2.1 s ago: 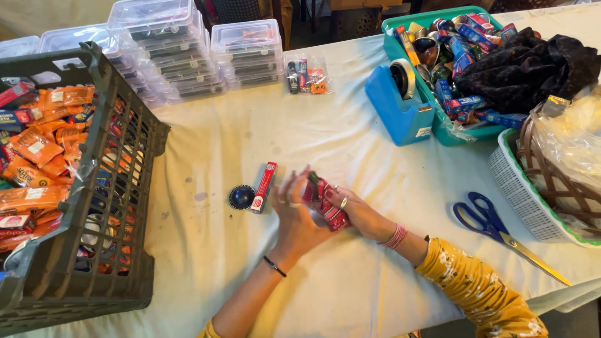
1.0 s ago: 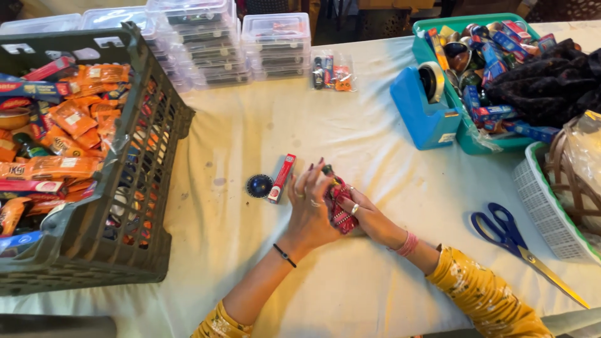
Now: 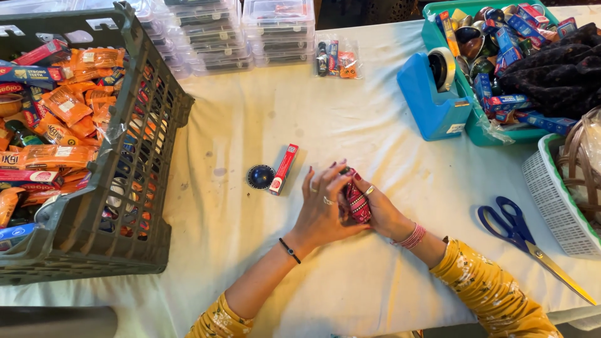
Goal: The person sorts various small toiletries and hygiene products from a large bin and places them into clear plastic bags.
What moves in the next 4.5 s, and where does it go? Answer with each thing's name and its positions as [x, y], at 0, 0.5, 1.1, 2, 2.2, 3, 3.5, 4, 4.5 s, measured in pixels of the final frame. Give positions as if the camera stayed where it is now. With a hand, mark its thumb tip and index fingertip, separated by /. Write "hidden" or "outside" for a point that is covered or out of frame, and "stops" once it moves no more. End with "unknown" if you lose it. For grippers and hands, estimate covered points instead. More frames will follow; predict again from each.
red patterned cloth: [357, 198] [359, 198] [354, 200] [362, 200] [350, 204] [356, 206] [352, 208] [358, 210] [364, 208]
small dark green bottle: [349, 188] [350, 188] [341, 179] [357, 197] [337, 182] [352, 199] [350, 197] [358, 209] [350, 200]
left hand: [369, 228]/[351, 178] [368, 224]/[349, 178] [360, 216]/[337, 168] [369, 234]/[355, 186] [360, 214]/[331, 170] [369, 234]/[360, 190] [368, 229]/[347, 183] [369, 238]/[357, 190] [371, 236]/[363, 196]

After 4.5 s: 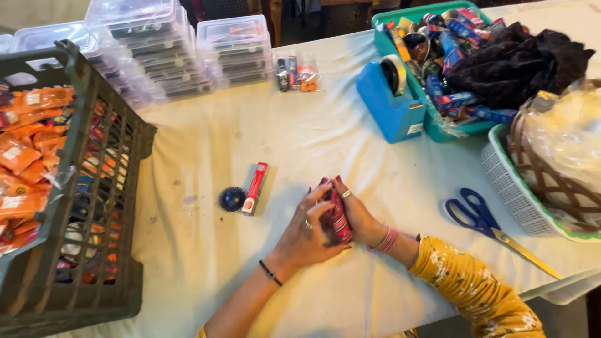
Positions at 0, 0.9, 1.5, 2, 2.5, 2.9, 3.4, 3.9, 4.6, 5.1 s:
red patterned cloth: [338, 214] [327, 220] [323, 224] [324, 228] [329, 213] [326, 208] [333, 208] [336, 211] [323, 191] [338, 173]
small dark green bottle: [323, 208] [308, 196] [303, 200] [308, 198] [316, 207] [246, 168] [311, 193] [328, 218] [307, 197] [322, 198]
left hand: [347, 241]/[332, 203] [329, 225]/[303, 185] [325, 217]/[306, 185] [331, 229]/[311, 186] [338, 232]/[306, 181] [218, 187]/[243, 155] [332, 222]/[285, 167] [342, 232]/[314, 188] [289, 196]/[312, 185] [298, 199]/[325, 194]
right hand: [336, 179]/[320, 191] [328, 196]/[310, 198] [318, 201]/[308, 198] [313, 204]/[302, 195] [328, 189]/[311, 196] [332, 183]/[310, 192] [337, 180]/[310, 192] [327, 193]/[312, 198] [331, 194]/[328, 180] [344, 177]/[338, 170]

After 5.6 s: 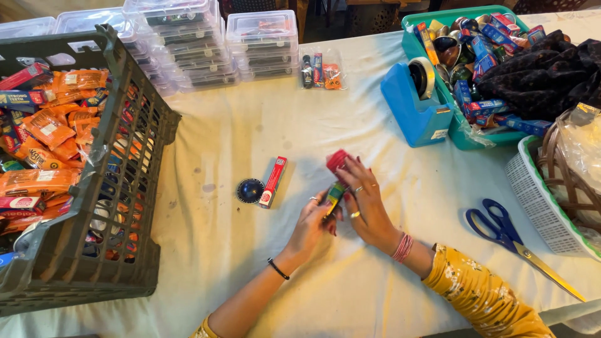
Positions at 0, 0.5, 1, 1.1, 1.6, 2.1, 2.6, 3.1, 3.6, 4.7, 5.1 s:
red patterned cloth: [339, 163] [322, 182] [359, 188] [363, 185] [330, 179] [331, 180] [354, 183] [339, 175] [348, 177] [344, 181] [355, 189]
small dark green bottle: [333, 197] [331, 193] [352, 210] [354, 211] [318, 200] [323, 210] [341, 209] [327, 212] [321, 195] stops
left hand: [328, 204]/[338, 193] [316, 192]/[327, 203] [358, 219]/[355, 209] [357, 217]/[356, 208] [303, 193]/[316, 200] [316, 195]/[328, 210] [333, 204]/[346, 198] [319, 199]/[334, 200] [333, 201]/[334, 189] [334, 198]/[330, 185] [334, 198]/[329, 185]
right hand: [347, 197]/[339, 173] [341, 213]/[326, 191] [369, 180]/[360, 174] [370, 178]/[361, 174] [343, 211]/[326, 181] [349, 212]/[333, 186] [361, 188]/[354, 172] [345, 211]/[333, 189] [353, 191]/[345, 180] [350, 196]/[349, 170] [361, 185]/[354, 190]

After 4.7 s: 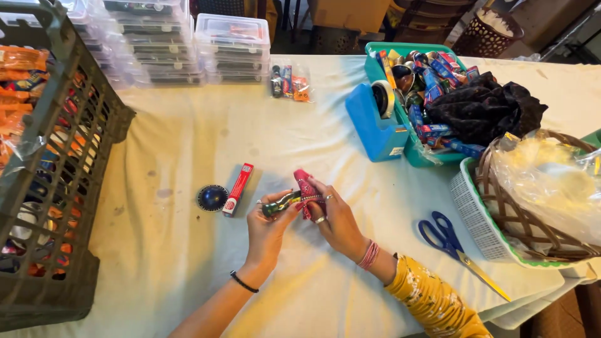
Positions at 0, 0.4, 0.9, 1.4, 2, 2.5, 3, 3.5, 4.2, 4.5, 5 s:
red patterned cloth: [306, 190] [316, 199] [298, 203] [375, 165] [339, 177] [276, 202] [286, 183] [297, 180] [305, 186] [299, 184] [349, 177]
small dark green bottle: [282, 204] [285, 204] [282, 203] [368, 160] [383, 170] stops
red and blue toothpaste box: [238, 190] [238, 190] [238, 190] [247, 180] [285, 195] [292, 197] [288, 200] [290, 207] [295, 207] [291, 209] [296, 196]
left hand: [296, 206]/[292, 194] [296, 207]/[290, 193] [296, 206]/[297, 205] [263, 198]/[258, 175] [277, 200]/[280, 181] [288, 223]/[293, 198] [279, 225]/[289, 194] [291, 227]/[295, 192] [297, 226]/[277, 182] [295, 222]/[281, 183] [286, 210]/[287, 188]
right hand: [311, 205]/[311, 179] [322, 195]/[315, 200] [304, 224]/[305, 191] [375, 175]/[382, 162] [364, 172]/[341, 174] [306, 225]/[292, 209] [303, 226]/[291, 198] [313, 213]/[300, 193] [312, 211]/[297, 192] [314, 209]/[300, 190] [364, 167]/[353, 162]

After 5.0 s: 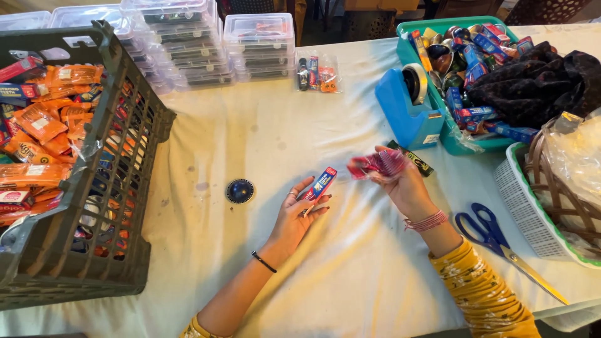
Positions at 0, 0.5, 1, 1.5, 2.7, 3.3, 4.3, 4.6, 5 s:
red patterned cloth: [376, 166] [369, 165] [358, 169] [298, 193] [336, 181] [332, 177] [325, 201] [336, 190] [307, 201]
red and blue toothpaste box: [318, 188] [317, 187] [318, 186] [312, 181] [335, 202] [327, 199] [303, 186] [315, 189] [325, 193]
left hand: [311, 201]/[312, 180] [311, 200]/[313, 180] [309, 203]/[312, 180] [303, 198]/[308, 180] [329, 211]/[335, 192] [324, 206]/[330, 190] [310, 198]/[295, 175] [299, 192]/[305, 173] [290, 187]/[313, 186]
right hand: [391, 155]/[379, 151] [372, 169]/[366, 156] [368, 166]/[365, 165] [321, 216]/[309, 192] [350, 179]/[340, 168] [343, 192]/[334, 168] [339, 216]/[333, 194] [340, 202]/[334, 177] [321, 212]/[309, 189]

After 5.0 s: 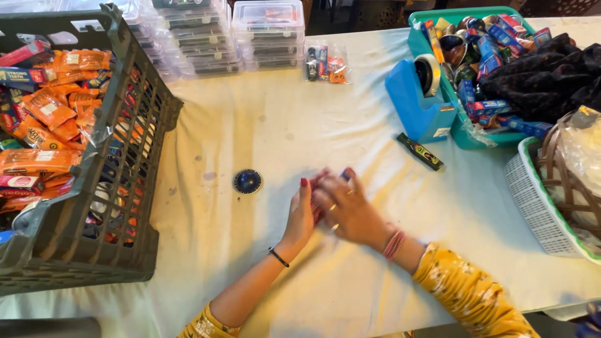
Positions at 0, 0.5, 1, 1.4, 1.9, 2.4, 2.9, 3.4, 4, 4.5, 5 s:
red patterned cloth: [317, 192] [352, 183] [336, 192] [330, 214] [405, 145] [374, 112] [282, 100] [295, 101] [315, 116] [320, 123] [327, 120]
red and blue toothpaste box: [334, 186] [333, 205] [343, 204] [312, 245] [391, 146] [423, 156] stops
small round dark blue container: [247, 180] [247, 180] [247, 180] [247, 180] [247, 180] [289, 142] [292, 138] [295, 133] [300, 120] [300, 120] [311, 125]
left hand: [301, 178]/[324, 177] [318, 185]/[335, 177] [323, 187]/[328, 172] [310, 176]/[324, 171] [312, 181]/[314, 153] [292, 136]/[290, 123] [282, 126]/[295, 111] [279, 115]/[296, 105] [288, 111]/[304, 103] [302, 117]/[302, 110] [310, 124]/[301, 115]
right hand: [331, 204]/[321, 180] [353, 183]/[347, 175] [357, 193]/[343, 192] [333, 236]/[324, 192] [411, 164]/[411, 152] [375, 124]/[374, 94] [294, 127]/[284, 105] [301, 124]/[293, 112] [318, 115]/[315, 106] [321, 118]/[318, 117] [333, 111]/[325, 115]

